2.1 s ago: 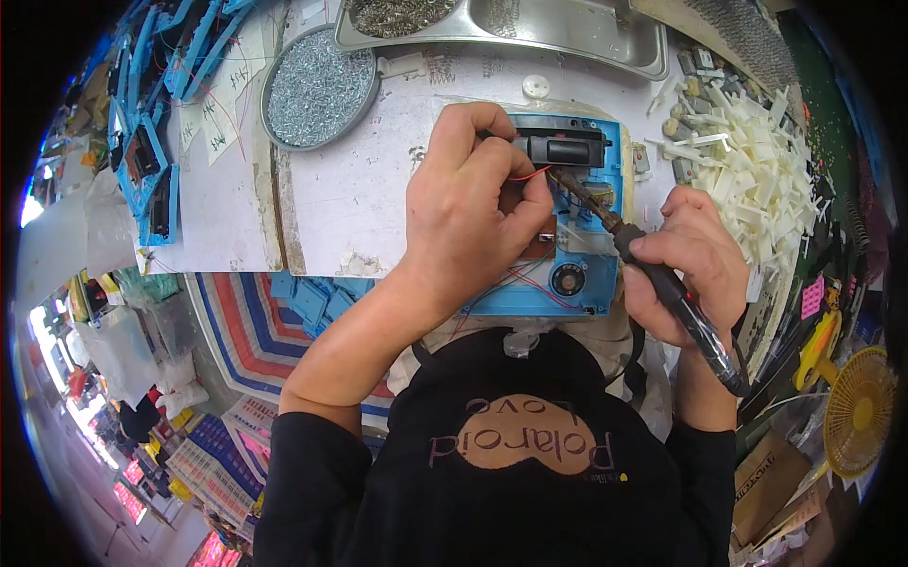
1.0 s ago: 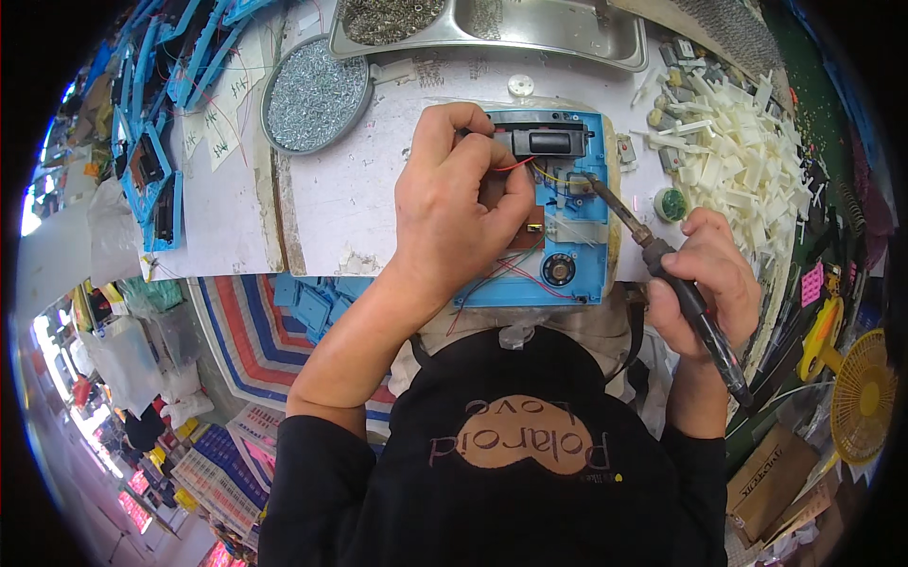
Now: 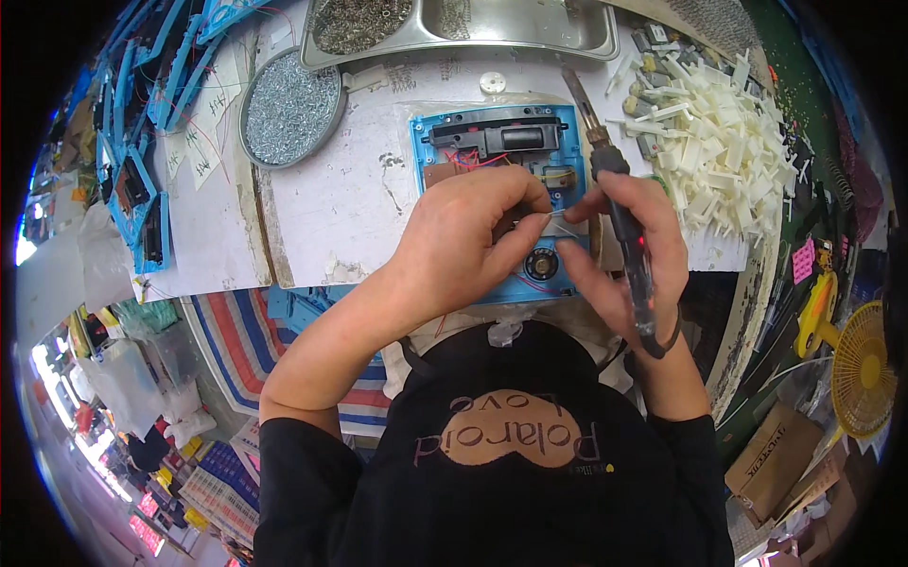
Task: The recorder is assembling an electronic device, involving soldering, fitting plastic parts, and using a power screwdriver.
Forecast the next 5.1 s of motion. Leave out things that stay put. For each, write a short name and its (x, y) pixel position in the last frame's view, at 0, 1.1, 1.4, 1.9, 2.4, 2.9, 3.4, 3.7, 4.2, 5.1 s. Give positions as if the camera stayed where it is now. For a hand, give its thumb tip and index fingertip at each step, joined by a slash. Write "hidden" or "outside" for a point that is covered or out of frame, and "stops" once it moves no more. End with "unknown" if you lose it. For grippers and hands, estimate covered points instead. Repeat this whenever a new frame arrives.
black-handled soldering iron: (621, 207) (722, 247) (675, 309) (653, 304) (647, 299) (668, 305) (655, 303) (656, 304) (834, 332) hidden
left hand: (537, 222)/(534, 210) (537, 235)/(538, 220) (521, 245)/(528, 231) (513, 249)/(523, 235) (513, 247)/(523, 235) (514, 251)/(524, 239) (519, 250)/(528, 237) (518, 249)/(526, 238) (511, 251)/(515, 242) (504, 266)/(528, 240)
right hand: (570, 234)/(590, 175) (692, 273)/(726, 237) (667, 324)/(678, 295) (641, 315)/(644, 291) (638, 310)/(639, 286) (652, 315)/(659, 293) (641, 316)/(645, 290) (642, 315)/(646, 291) (835, 339)/(842, 326) (595, 190)/(609, 183)

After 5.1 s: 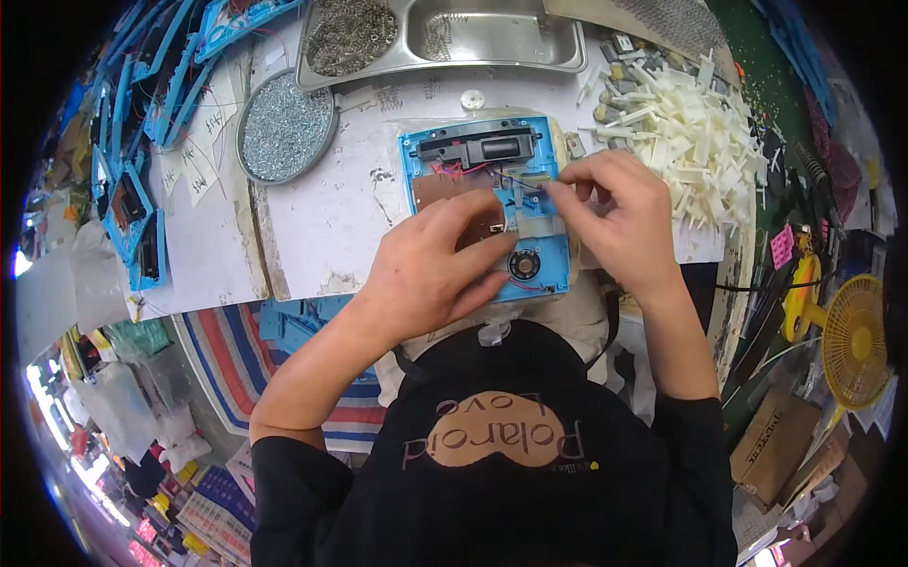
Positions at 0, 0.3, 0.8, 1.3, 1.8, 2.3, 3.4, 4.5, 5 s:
blue device housing with electronics: (487, 210) (484, 209) (483, 214) (485, 211) (498, 210) (495, 210) (471, 242) hidden hidden
blue plastic back cover: hidden hidden hidden hidden hidden hidden (473, 49) (472, 212) (469, 213)
left hand: (488, 270)/(509, 243) (513, 233)/(522, 191) (517, 228)/(527, 195) (512, 226)/(526, 194) (499, 203)/(510, 184) (512, 201)/(523, 184) (440, 133)/(420, 61) (443, 262)/(387, 193) (440, 283)/(398, 221)
right hand: (568, 193)/(581, 185) (550, 186)/(572, 186) (552, 184)/(564, 177) (554, 191)/(567, 193) (598, 139)/(601, 135) outside (645, 137)/(596, 91) (551, 264)/(537, 192) (553, 261)/(529, 192)

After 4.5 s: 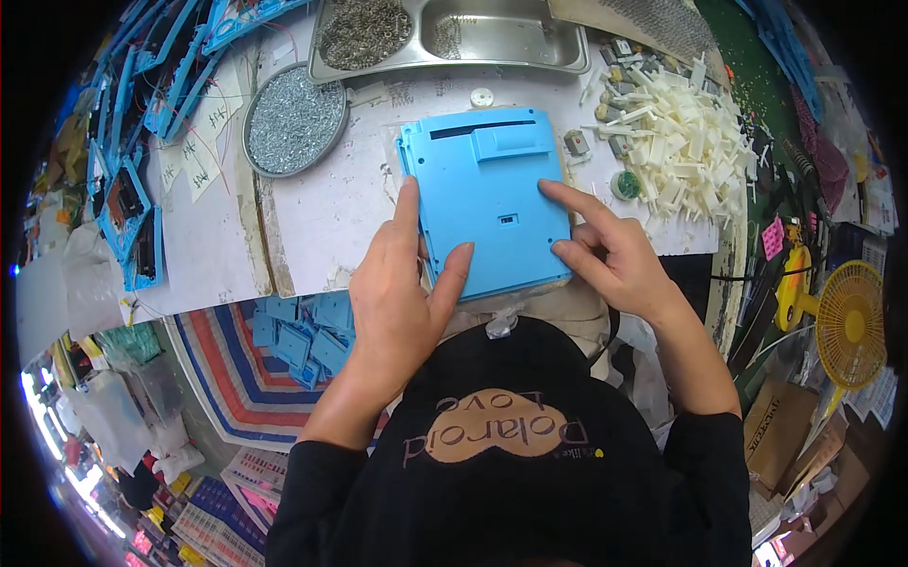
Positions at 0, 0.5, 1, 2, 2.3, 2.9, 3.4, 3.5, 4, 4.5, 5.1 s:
blue plastic back cover: (490, 201) (486, 203) (479, 202) (473, 208) (466, 209) (466, 209) (480, 206) (480, 207) (485, 210) (485, 208) (479, 203)
left hand: (457, 252)/(404, 183) (453, 274)/(412, 212) (438, 275)/(403, 220) (434, 275)/(411, 218) (287, 153)/(279, 151) (350, 165)/(338, 171) (412, 171)/(391, 176) (416, 170)/(393, 177) (296, 145)/(294, 146) (418, 183)/(422, 172) (511, 209)/(529, 183)
right hand: (560, 255)/(547, 186) (562, 252)/(539, 186) (558, 249)/(527, 174) (548, 243)/(550, 167) (431, 118)/(402, 89) (305, 113)/(309, 107) (333, 79)/(345, 79) (365, 64)/(373, 69) (532, 95)/(518, 90) (523, 121)/(498, 108) (559, 102)/(529, 72)

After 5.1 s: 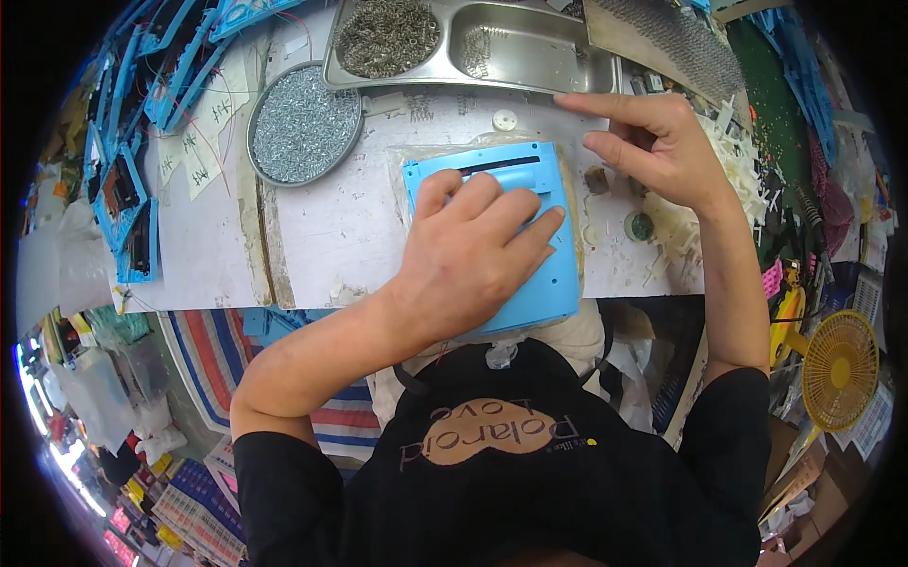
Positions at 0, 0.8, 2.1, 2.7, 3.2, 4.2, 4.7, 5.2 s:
left hand: (528, 245)/(549, 223) (292, 143)/(286, 138) (283, 168)/(276, 173) (405, 285)/(401, 283) (413, 298)/(405, 294) (466, 305)/(463, 299) (497, 301)/(489, 298) (498, 296)/(504, 284)
right hand: (591, 141)/(564, 104) (570, 238)/(566, 227) (395, 137)/(426, 117) (559, 286)/(566, 274) (566, 293)/(570, 253) (557, 312)/(576, 261) (574, 317)/(576, 269) unknown

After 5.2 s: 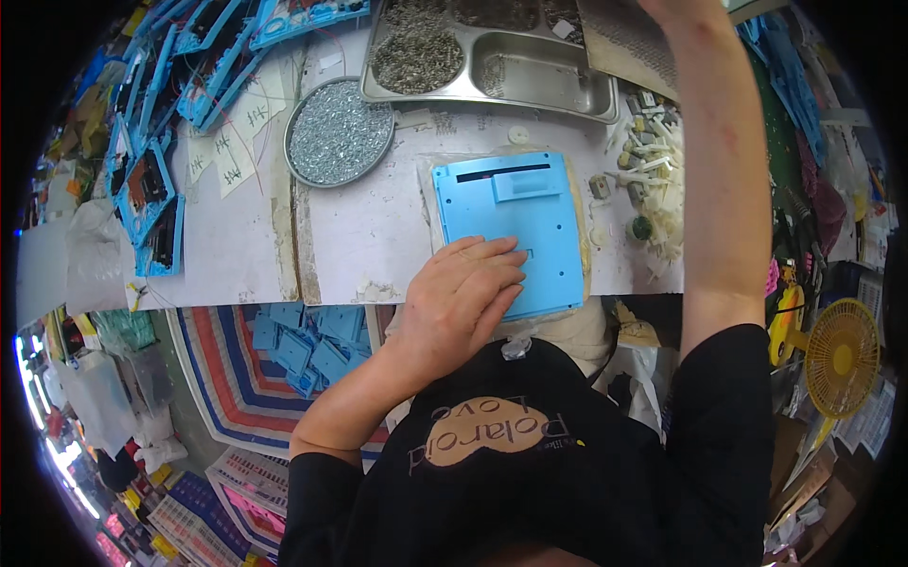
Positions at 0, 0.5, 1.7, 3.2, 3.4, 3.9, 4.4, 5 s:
blue plastic back cover: (509, 237) (499, 242) (525, 245) (496, 232) (499, 236) (496, 234) stops
grey power screwdriver: hidden (721, 266) (730, 341) (680, 200) (695, 123) (646, 83) (607, 212) (506, 79)
left hand: (511, 287)/(517, 275) (517, 280)/(519, 266) (368, 139)/(360, 141) (510, 277)/(508, 269) (511, 278)/(508, 271) (511, 272)/(510, 265) (494, 266)/(485, 253) (475, 269)/(460, 266)
right hand: outside (705, 312)/(688, 219) (675, 352)/(680, 309) (588, 244)/(597, 218) (661, 131)/(640, 107) (609, 107)/(573, 57) (596, 308)/(582, 227) (480, 103)/(439, 79)

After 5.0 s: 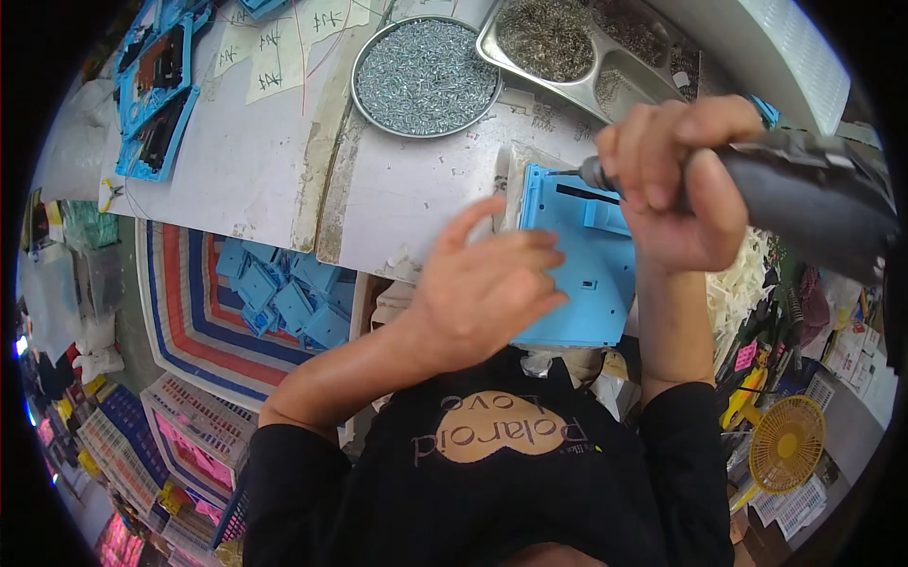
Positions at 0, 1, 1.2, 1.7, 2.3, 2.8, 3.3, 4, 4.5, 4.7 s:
grey power screwdriver: (752, 187) (729, 223) (757, 329) (709, 386) (690, 394) (710, 446) (676, 454) (786, 394) (785, 317) (754, 369)
left hand: (545, 286)/(539, 280) (544, 293)/(533, 286) (529, 270)/(537, 260) (430, 99)/(423, 81) (505, 248)/(497, 245) (516, 313)/(526, 308) (501, 315)/(540, 284) (583, 311)/(619, 284) (578, 305)/(613, 283) (584, 305)/(614, 275)
right hand: (710, 179)/(688, 128) (583, 214)/(598, 182) (756, 400)/(746, 316) (638, 405)/(637, 340) (560, 398)/(578, 352) (653, 490)/(670, 417) (570, 445)/(591, 415) (774, 382)/(777, 339) (736, 279)/(735, 265) (702, 332)/(705, 319)

